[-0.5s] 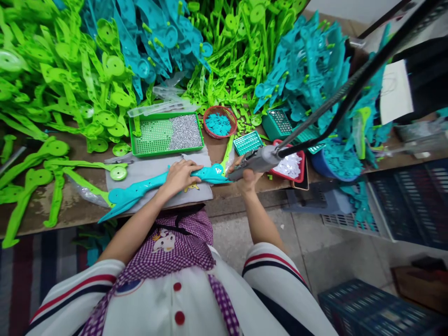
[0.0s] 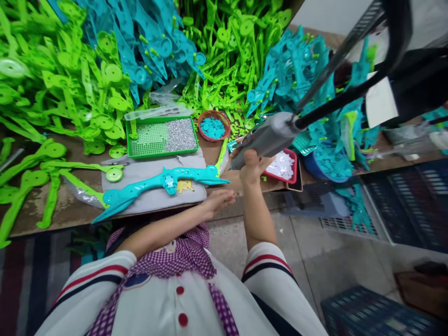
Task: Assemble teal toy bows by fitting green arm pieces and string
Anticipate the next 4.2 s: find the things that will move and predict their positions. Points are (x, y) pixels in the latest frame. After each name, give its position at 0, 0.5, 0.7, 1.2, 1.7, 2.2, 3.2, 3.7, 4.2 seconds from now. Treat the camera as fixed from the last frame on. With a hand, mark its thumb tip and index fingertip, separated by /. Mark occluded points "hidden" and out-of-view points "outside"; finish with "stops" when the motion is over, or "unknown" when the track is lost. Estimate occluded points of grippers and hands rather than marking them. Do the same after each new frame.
grey hanging electric screwdriver: (238, 141) (225, 118) (219, 109) (168, 107) (73, 83) stops
teal toy bow with green arms: (169, 181) (169, 181) (169, 181) (169, 181) (170, 185) (167, 185) (156, 179) (156, 174) (156, 179)
left hand: (235, 190)/(230, 192) (237, 179)/(236, 184) (199, 201)/(199, 197) (93, 188)/(58, 185) (70, 204)/(71, 197) (50, 208)/(69, 204) (71, 183)/(71, 186) (142, 192)/(137, 183) (207, 185)/(200, 183)

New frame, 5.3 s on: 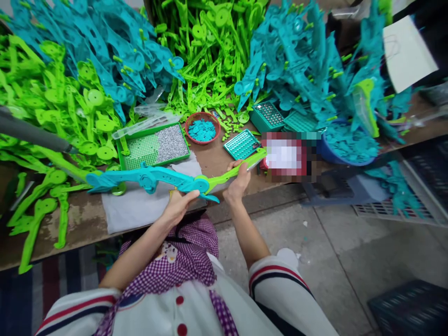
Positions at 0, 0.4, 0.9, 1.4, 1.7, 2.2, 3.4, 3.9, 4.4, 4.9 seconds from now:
teal toy bow with green arms: (147, 177) (144, 179) (148, 177) (147, 176) (149, 179) (152, 194) (154, 197) stops
left hand: (201, 198)/(196, 192) (214, 177)/(212, 174) (212, 195)/(205, 205) (144, 192)/(134, 174) (126, 181)/(130, 170) (132, 206)/(131, 195) (133, 210)/(132, 200) stops
right hand: (246, 162)/(236, 168) (244, 160)/(233, 166) (242, 158)/(231, 165) (240, 149)/(230, 161) (242, 143)/(234, 156) (249, 143)/(247, 148) (202, 165)/(207, 169) (161, 151)/(157, 141) (177, 187)/(174, 180) (175, 187)/(171, 180)

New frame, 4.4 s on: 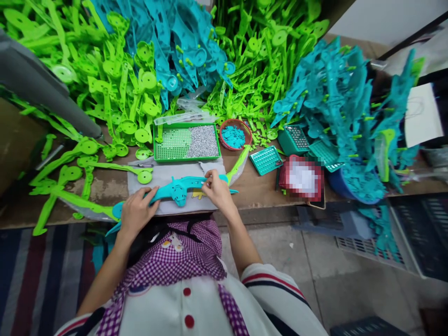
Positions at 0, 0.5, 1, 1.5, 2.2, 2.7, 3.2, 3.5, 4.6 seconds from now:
teal toy bow with green arms: (178, 190) (178, 189) (177, 190) (170, 196) (170, 192) (169, 190) (167, 193) (169, 195) (166, 195)
small black-handled hammer: hidden hidden hidden (33, 174) (33, 174) (33, 174) (33, 174) (28, 175) outside
left hand: (157, 197)/(157, 186) (157, 197)/(158, 186) (157, 196)/(158, 187) (139, 197)/(144, 191) (139, 198)/(139, 189) (98, 208)/(94, 193) (153, 206)/(158, 192) (160, 201)/(164, 191) (41, 164)/(48, 158)
right hand: (205, 185)/(203, 177) (202, 183)/(198, 176) (201, 184)/(196, 180) (202, 194)/(199, 182) (186, 193)/(182, 186) (189, 194)/(182, 185) (186, 202)/(181, 195) (137, 174)/(138, 175) (105, 216)/(101, 211)

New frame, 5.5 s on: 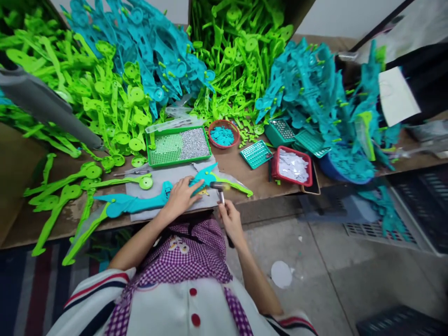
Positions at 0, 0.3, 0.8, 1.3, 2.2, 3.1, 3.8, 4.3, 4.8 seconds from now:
teal toy bow with green arms: (165, 194) (165, 195) (166, 195) (167, 196) (189, 186) (188, 186) (169, 185) (177, 174) (180, 181)
small black-handled hammer: (225, 211) (225, 212) (243, 208) (252, 218) (180, 212) (162, 210) (114, 178) (113, 171) (113, 171)
left hand: (198, 196)/(202, 184) (198, 192)/(203, 183) (198, 193)/(202, 184) (201, 192)/(205, 183) (102, 237)/(109, 243) (105, 234)/(113, 240) (69, 235)/(68, 240) (48, 210)/(46, 218) (56, 212)/(73, 210)
right hand: (220, 207)/(216, 207) (221, 203)/(219, 201) (234, 198)/(234, 189) (249, 205)/(248, 199) (164, 214)/(156, 205) (131, 221)/(118, 212) (106, 190)/(98, 182) unknown

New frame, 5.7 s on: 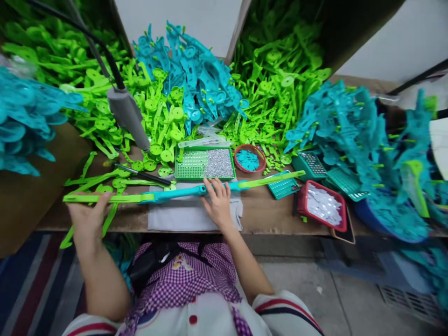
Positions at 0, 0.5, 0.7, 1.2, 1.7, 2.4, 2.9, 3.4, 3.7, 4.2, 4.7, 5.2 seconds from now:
teal toy bow with green arms: (200, 189) (202, 189) (201, 191) (196, 192) (186, 195) (198, 198) (200, 196) (201, 195) (201, 194) (194, 193) (195, 192) (213, 196)
left hand: (111, 190)/(84, 195) (110, 196)/(78, 198) (130, 209)/(111, 211) (171, 197)/(167, 188) (160, 197)/(155, 201) (143, 207)/(147, 196) (113, 194)/(110, 184) (110, 191)/(112, 188) (146, 198)/(148, 183) (149, 193)/(155, 183) (146, 194)/(147, 182) (157, 211)/(157, 197)
right hand: (202, 195)/(201, 179) (224, 190)/(219, 181) (224, 190)/(219, 181) (228, 199)/(225, 186) (242, 207)/(233, 199) (251, 210)/(246, 198) (251, 210)/(243, 196) (250, 211)/(244, 195) (249, 206)/(242, 194) (272, 204)/(266, 194) (296, 207)/(286, 196) (346, 212)/(322, 208)

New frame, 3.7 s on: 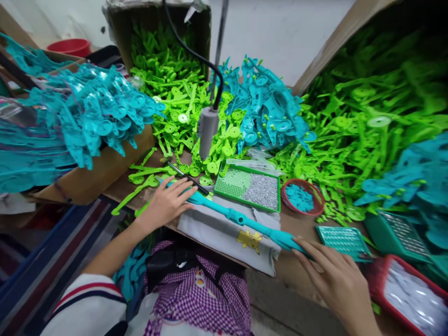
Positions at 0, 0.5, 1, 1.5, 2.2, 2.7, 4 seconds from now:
teal toy bow with green arms: (237, 217) (229, 212) (232, 212) (252, 224) (261, 232) (178, 242) (119, 285)
left hand: (189, 201)/(195, 188) (194, 197)/(200, 189) (190, 197)/(194, 187) (196, 217)/(201, 204) (264, 249)/(276, 244) (160, 253)/(171, 240) (110, 244)/(109, 239)
right hand: (296, 254)/(290, 236) (331, 265)/(321, 248) (378, 287)/(360, 264) outside/(433, 309) outside/(401, 304) (290, 260)/(273, 250) (198, 268)/(195, 264)

